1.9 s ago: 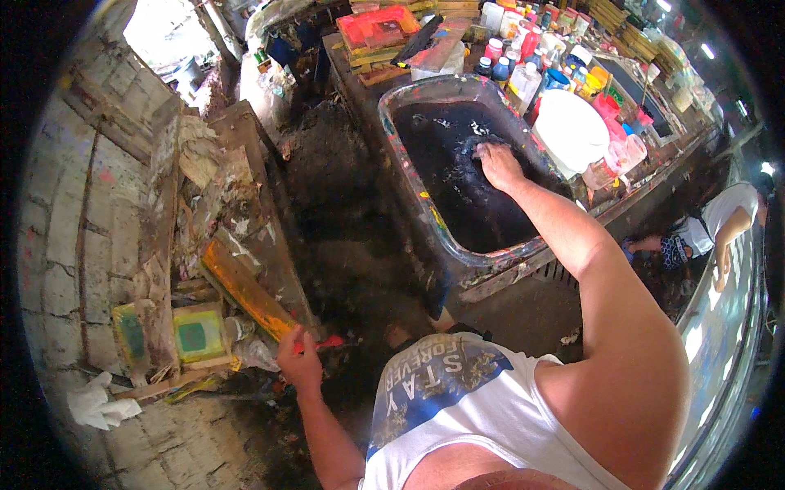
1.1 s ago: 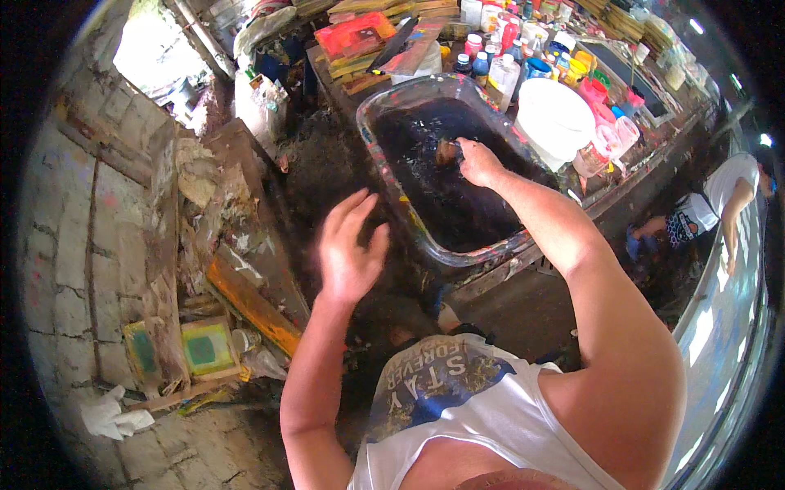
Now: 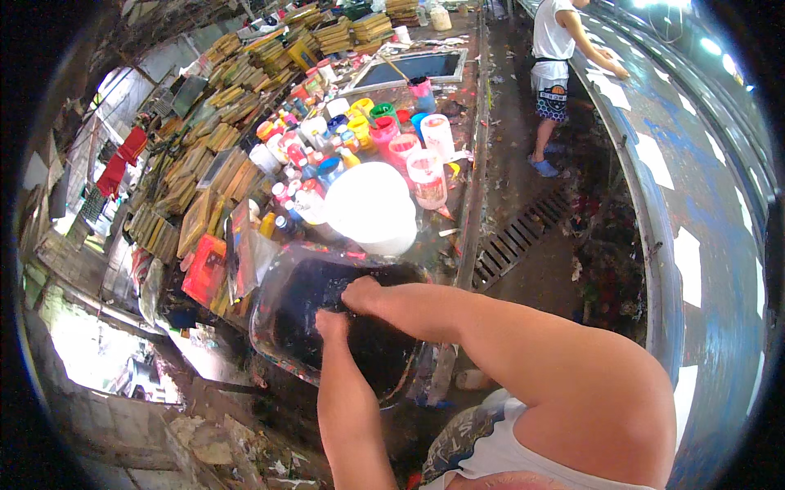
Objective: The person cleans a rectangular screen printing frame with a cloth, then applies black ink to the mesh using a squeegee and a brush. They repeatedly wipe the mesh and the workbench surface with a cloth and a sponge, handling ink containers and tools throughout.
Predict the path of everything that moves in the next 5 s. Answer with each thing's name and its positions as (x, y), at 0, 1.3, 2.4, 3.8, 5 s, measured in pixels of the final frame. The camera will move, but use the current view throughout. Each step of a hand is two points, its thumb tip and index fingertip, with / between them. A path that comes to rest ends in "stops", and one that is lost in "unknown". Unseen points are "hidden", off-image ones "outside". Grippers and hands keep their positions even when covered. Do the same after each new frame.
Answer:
left hand: (342, 307)/(329, 312) (342, 316)/(334, 318) (325, 313)/(304, 315) (327, 317)/(323, 317) (332, 323)/(323, 322)
right hand: (358, 304)/(356, 303) (335, 302)/(336, 302) (350, 315)/(349, 313) (312, 318)/(316, 314) (337, 319)/(339, 318)

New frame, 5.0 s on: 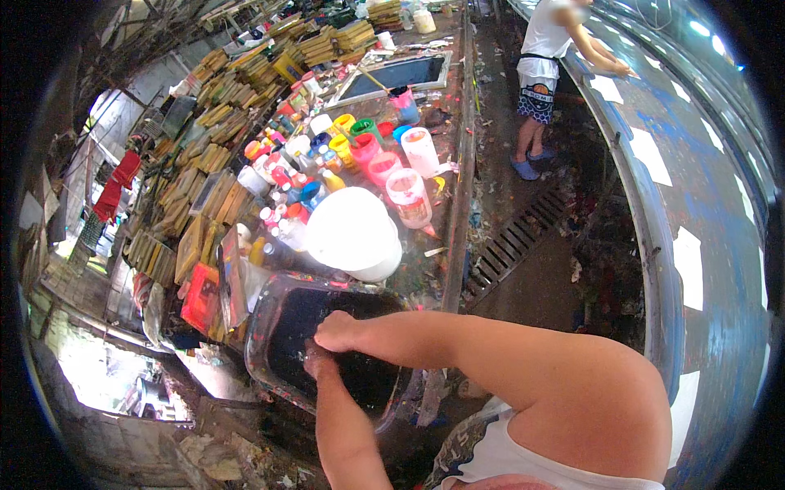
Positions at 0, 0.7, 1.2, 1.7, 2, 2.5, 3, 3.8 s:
left hand: (326, 344)/(319, 343) (324, 347)/(313, 347) (283, 343)/(281, 350) (267, 408)/(271, 418) (308, 430)/(291, 432) (395, 365)/(371, 363) (433, 313)/(412, 311) (448, 272)/(433, 279)
right hand: (329, 342)/(331, 341) (321, 343)/(323, 342) (362, 329)/(360, 328) (503, 283)/(494, 276) (575, 285)/(573, 266) (576, 269)/(573, 253) (518, 205)/(511, 191) (494, 135)/(488, 132)

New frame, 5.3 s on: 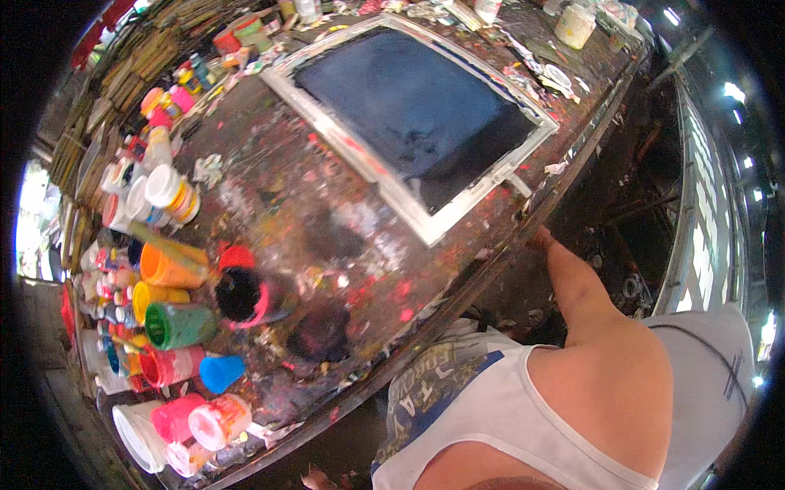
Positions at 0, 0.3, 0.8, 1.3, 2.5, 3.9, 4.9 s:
white ink-stained wiping cloth: (557, 80) (557, 80) (557, 80) (557, 80) (535, 59) (537, 42) (578, 58)
crumpled multicolored rag: (521, 86) (521, 86) (521, 86) (521, 86) (521, 86) (521, 86) (598, 33)
left hand: (310, 457)/(301, 456) (317, 447)/(308, 446) (329, 384)/(319, 382) (351, 363)/(340, 364) (379, 357)/(365, 356) (563, 216)/(563, 201) (564, 17)/(563, 19)
right hand: (522, 240)/(522, 232) (527, 235)/(529, 227) (605, 189)/(609, 182) (559, 96)/(559, 89) (535, 44)/(535, 46) (533, 47)/(525, 37) (575, 52)/(565, 46)

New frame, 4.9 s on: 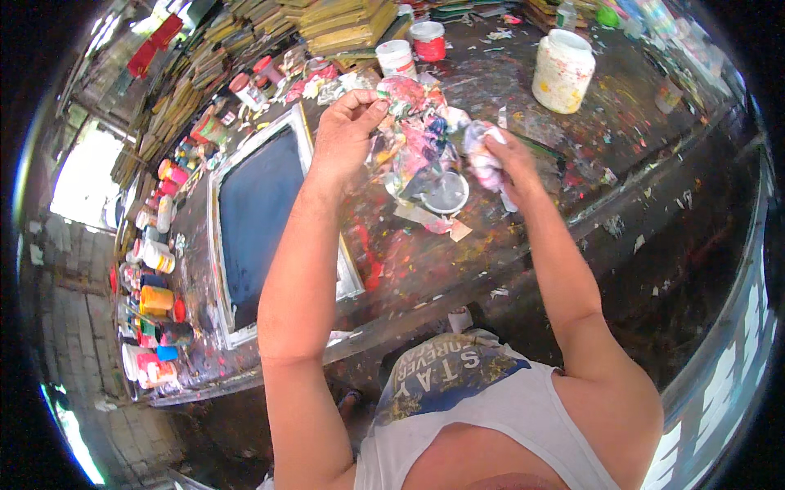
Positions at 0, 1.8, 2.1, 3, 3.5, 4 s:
white ink-stained wiping cloth: (483, 154) (461, 174) (396, 162) (275, 216) (279, 216) (248, 299)
crumpled multicolored rag: (411, 132) (465, 170) stops
left hand: (381, 107)/(383, 109) (452, 171)/(436, 146) (397, 169)/(358, 146) (224, 343)/(203, 341) (234, 354)/(218, 353) (234, 357)/(219, 355)
right hand: (484, 141)/(479, 129) (457, 149)/(426, 139) (428, 158)/(397, 142) (262, 198)/(264, 190) (283, 217)/(270, 206) (266, 288)/(247, 287)

